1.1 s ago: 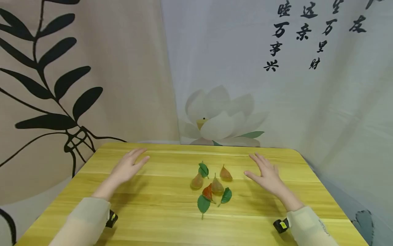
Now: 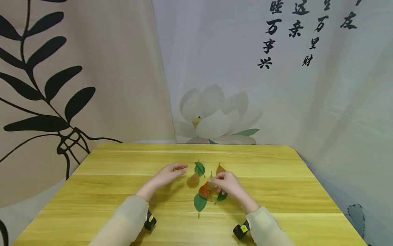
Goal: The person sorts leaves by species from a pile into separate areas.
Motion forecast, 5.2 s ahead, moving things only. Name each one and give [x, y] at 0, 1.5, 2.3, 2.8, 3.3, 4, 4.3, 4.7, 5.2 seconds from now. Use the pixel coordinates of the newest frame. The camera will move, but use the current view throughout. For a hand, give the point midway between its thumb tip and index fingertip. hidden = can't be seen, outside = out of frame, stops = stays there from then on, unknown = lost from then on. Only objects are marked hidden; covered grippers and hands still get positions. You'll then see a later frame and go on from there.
red-orange leaf: [193, 180] [195, 180] [192, 182] [195, 179] [192, 177] [198, 179] [198, 178] [203, 182] [202, 184]
red-orange leaf: [204, 191] [207, 189] [206, 186] [206, 184] [206, 183] [207, 183] [206, 183] [207, 181] [206, 179]
left hand: [183, 168] [192, 180] [189, 179] [191, 174] [191, 171] [194, 174] [195, 176] [199, 179] [199, 178]

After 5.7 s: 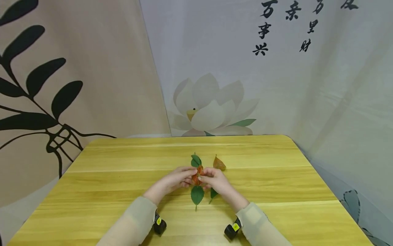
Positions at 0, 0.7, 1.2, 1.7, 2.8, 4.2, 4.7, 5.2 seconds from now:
red-orange leaf: [196, 178] [191, 165] [186, 163] [174, 162] [130, 158] [118, 167] stops
red-orange leaf: [201, 173] [197, 176] [198, 174] [194, 171] [156, 170] [144, 168] [136, 166] [136, 167]
left hand: [194, 170] [185, 160] [179, 161] [167, 162] [124, 154] [116, 164] stops
right hand: [195, 177] [195, 177] [196, 173] [193, 171] [157, 167] [142, 166] [135, 163] [134, 164]

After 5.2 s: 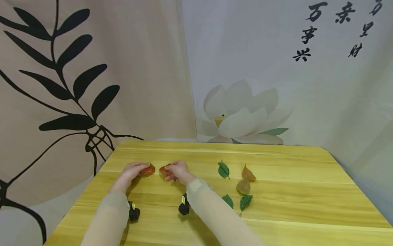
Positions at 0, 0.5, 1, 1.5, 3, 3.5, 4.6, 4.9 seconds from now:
left hand: [147, 165] [146, 165] [146, 164] [146, 164] [141, 162] [145, 142] [238, 179] [240, 181]
right hand: [162, 167] [161, 168] [159, 169] [158, 168] [162, 167] [192, 163] [250, 166] [245, 168]

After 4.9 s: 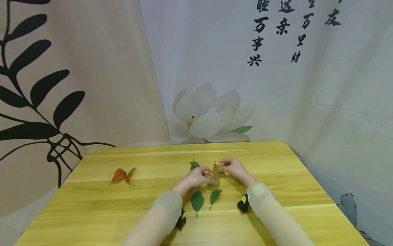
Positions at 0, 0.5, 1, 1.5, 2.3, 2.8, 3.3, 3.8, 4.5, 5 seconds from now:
red-orange leaf: [214, 182] [214, 182] [212, 181] [212, 178] [203, 172] [200, 166] [198, 165] [190, 166] [160, 168] [150, 172]
red-orange leaf: [217, 169] [216, 169] [217, 170] [217, 170] [216, 165] [215, 164] [213, 164] [205, 165] [182, 166] [178, 168]
left hand: [209, 177] [210, 181] [209, 179] [209, 175] [198, 167] [193, 162] [192, 164] [185, 165] [153, 167] [144, 172]
right hand: [215, 165] [213, 168] [215, 169] [215, 167] [214, 161] [214, 160] [212, 162] [204, 163] [181, 163] [178, 165]

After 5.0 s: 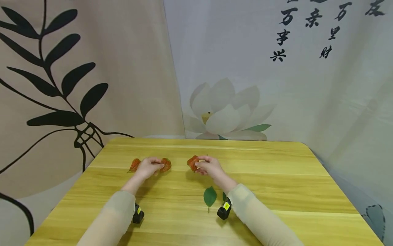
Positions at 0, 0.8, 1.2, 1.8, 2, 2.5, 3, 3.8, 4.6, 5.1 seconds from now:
red-orange leaf: [193, 163] [190, 165] [186, 166] [177, 167] [175, 167] [174, 167] stops
left hand: [160, 164] [156, 165] [156, 165] [156, 165] [156, 165] [156, 165] [157, 164] [155, 163] [155, 156] [179, 163]
right hand: [193, 160] [189, 162] [185, 164] [175, 164] [173, 164] [171, 164] [169, 165] [169, 164] [175, 159] [204, 164]

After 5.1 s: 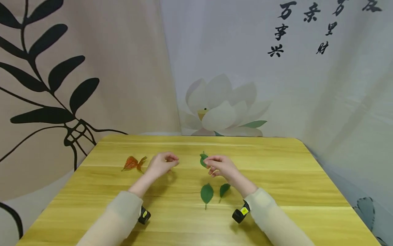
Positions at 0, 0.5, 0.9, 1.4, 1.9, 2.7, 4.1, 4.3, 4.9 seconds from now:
broad oval green leaf: [207, 193] [207, 193] [207, 193] [207, 193] [208, 194] [208, 195] [211, 187] stops
left hand: [175, 161] [198, 180] [203, 189] [203, 193] [202, 193] [205, 191] [204, 187] [202, 187] [205, 183]
right hand: [201, 162] [227, 181] [226, 186] [225, 188] [224, 189] [225, 188] stops

